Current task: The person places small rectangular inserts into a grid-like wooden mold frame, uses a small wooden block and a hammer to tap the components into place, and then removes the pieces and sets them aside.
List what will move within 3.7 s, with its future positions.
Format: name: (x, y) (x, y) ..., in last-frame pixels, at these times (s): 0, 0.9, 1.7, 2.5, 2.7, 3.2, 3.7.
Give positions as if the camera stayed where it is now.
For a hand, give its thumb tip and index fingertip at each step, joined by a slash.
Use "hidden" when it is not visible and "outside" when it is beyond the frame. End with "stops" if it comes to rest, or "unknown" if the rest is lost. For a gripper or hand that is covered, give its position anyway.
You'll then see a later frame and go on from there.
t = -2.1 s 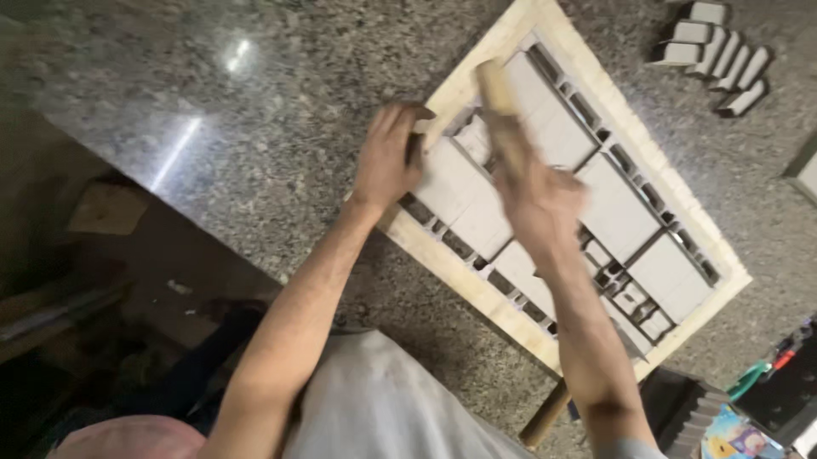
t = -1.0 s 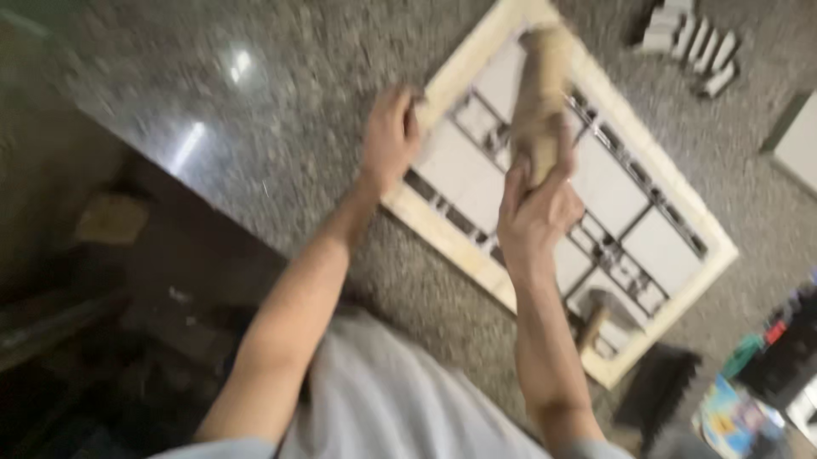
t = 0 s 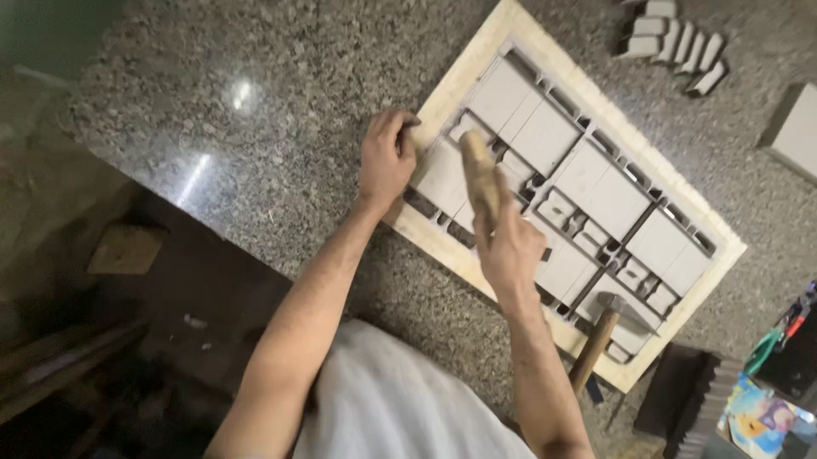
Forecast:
small wooden block: (481, 182) (503, 136) (491, 160) (474, 204) stops
wooden-handled hammer: (595, 344) (595, 344) (595, 344) (595, 344) (595, 344) (595, 344) (658, 312)
left hand: (399, 127)/(403, 117) (416, 124)/(419, 111) (431, 127)/(419, 110) (443, 108)/(441, 90) (443, 105)/(437, 96) (455, 110)/(450, 104) (447, 92)/(453, 76)
right hand: (474, 206)/(495, 170) (495, 181)/(532, 173) (490, 203)/(519, 188) (470, 243)/(490, 227) (466, 241)/(486, 226) (522, 282)/(530, 280) (574, 334)/(588, 343)

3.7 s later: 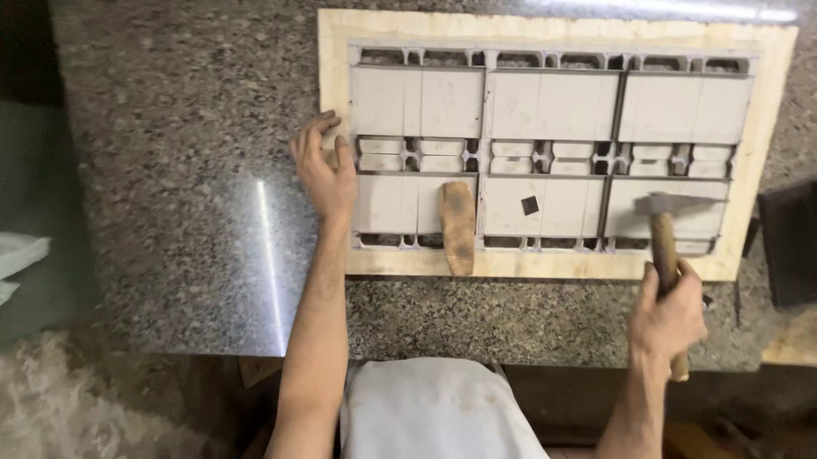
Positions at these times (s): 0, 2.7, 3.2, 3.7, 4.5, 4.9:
wooden-handled hammer: (666, 270) (334, 292) (338, 281) (443, 348) (632, 416) (709, 406)
right hand: (653, 270)/(679, 270) (320, 284)/(353, 249) (320, 278)/(353, 241) (435, 340)/(473, 311) (649, 408)/(678, 382) (736, 405)/(760, 393)

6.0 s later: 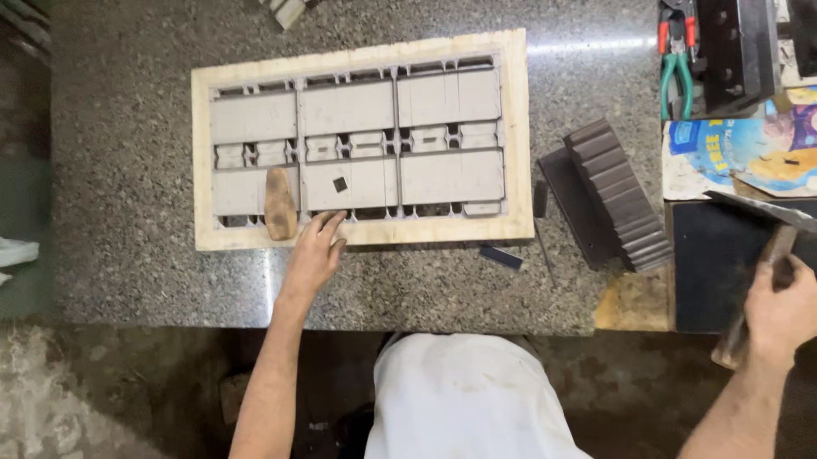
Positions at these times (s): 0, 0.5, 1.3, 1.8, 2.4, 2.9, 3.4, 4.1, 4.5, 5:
wooden-handled hammer: (766, 278) (748, 283) stops
small dark square piece: (340, 185) (340, 185) (340, 185) (340, 185) (340, 185) (340, 185) (340, 185) (340, 185) (329, 199) (350, 196)
small dark metal strip: hidden hidden hidden hidden (404, 153) (450, 183) (459, 179) (452, 184) (470, 183) (510, 258)
left hand: (345, 240)/(344, 209) (365, 247)/(362, 215) (301, 227)/(305, 214) (317, 146)/(320, 140) (307, 145)/(311, 127) (418, 176)/(427, 165) (414, 189)/(418, 178) (421, 179)/(417, 161) (344, 200)/(332, 184) (355, 205)/(342, 186)
right hand: (762, 266)/(792, 257) (496, 268)/(495, 250) (373, 240)/(375, 229) (361, 143)/(356, 138) (406, 149)/(404, 144) (451, 156)/(451, 147) (456, 141)/(457, 137) (448, 191)/(459, 177) (457, 188)/(464, 174) (500, 249)/(501, 243)

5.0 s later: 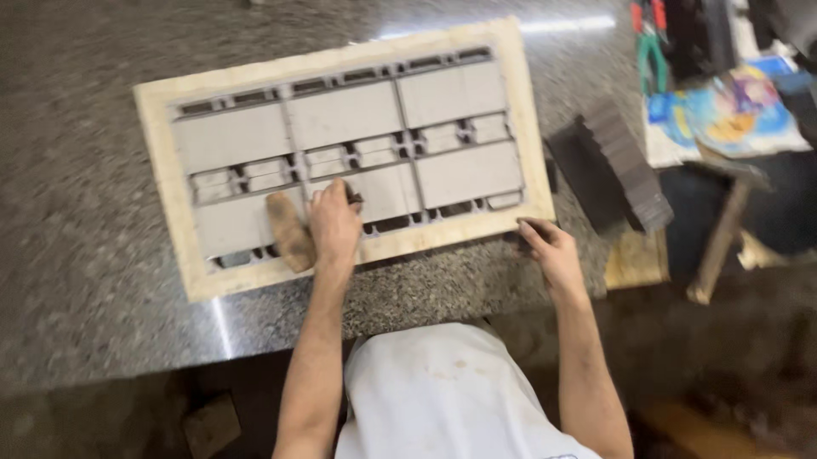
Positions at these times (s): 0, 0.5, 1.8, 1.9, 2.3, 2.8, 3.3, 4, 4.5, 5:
small wooden block: (290, 232) (290, 232) (286, 233) (280, 237) (122, 238) (88, 207) (75, 198) stops
small dark square piece: (351, 195) (460, 236) hidden hidden hidden hidden hidden hidden hidden hidden
small dark metal strip: (534, 229) (496, 276) hidden hidden hidden hidden hidden hidden hidden hidden
left hand: (362, 204)/(345, 186) (474, 250)/(468, 228) (321, 254)/(276, 250) (304, 244)/(258, 235) (154, 246)/(109, 243) (116, 241)/(68, 223) (139, 130)/(100, 118) outside unknown
right hand: (525, 223)/(520, 216) (510, 254)/(493, 252) (594, 176)/(591, 168) (575, 192)/(572, 182) (492, 247)/(496, 229) (455, 224)/(460, 194) (451, 225)/(447, 192) (444, 217)/(441, 184) (430, 208)/(427, 175) (431, 210)/(431, 179)

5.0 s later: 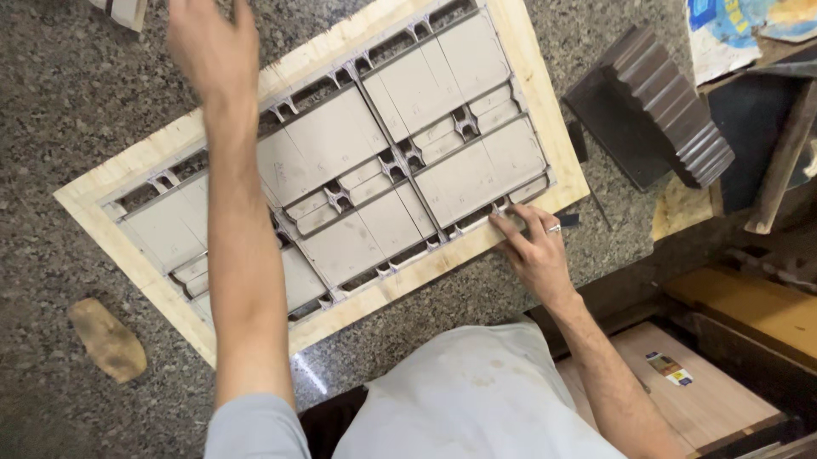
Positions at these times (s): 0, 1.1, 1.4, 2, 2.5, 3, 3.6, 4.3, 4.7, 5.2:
left hand: outside (265, 363)/(251, 358) (243, 361)/(226, 361) (177, 308)/(163, 296) (160, 281)/(145, 266) (152, 270)/(134, 260) (146, 276)/(125, 261) stops
right hand: (499, 247)/(495, 217) (516, 250)/(511, 222) (516, 250)/(508, 223) (523, 254)/(517, 227) (528, 239)/(515, 217) (522, 246)/(512, 215) (364, 105)/(355, 86) (257, 24)/outside outside outside

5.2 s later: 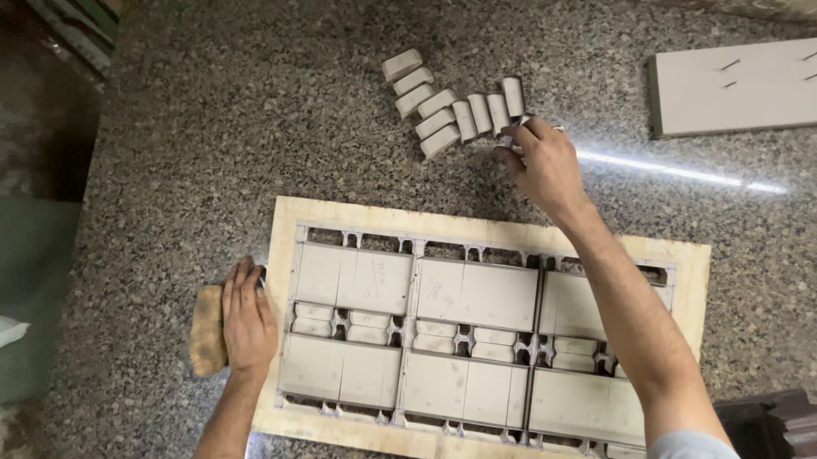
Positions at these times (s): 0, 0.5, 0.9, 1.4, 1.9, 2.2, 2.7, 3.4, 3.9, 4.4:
small rectangular insert: (480, 113) (480, 113) (480, 113) (475, 107) (598, 161) stops
small rectangular insert: (412, 82) (412, 82) (412, 82) (412, 82) (412, 82) (412, 82) (412, 82) (469, 72) (554, 175) (560, 176)
right hand: (505, 149)/(508, 131) (474, 135)/(483, 100) (492, 129)/(485, 71) (473, 139)/(463, 67) (585, 189)/(608, 131) (573, 187)/(593, 107) (392, 101)/(443, 33) (450, 89)/(501, 12) (534, 201)/(575, 137) (414, 108)/(454, 46)

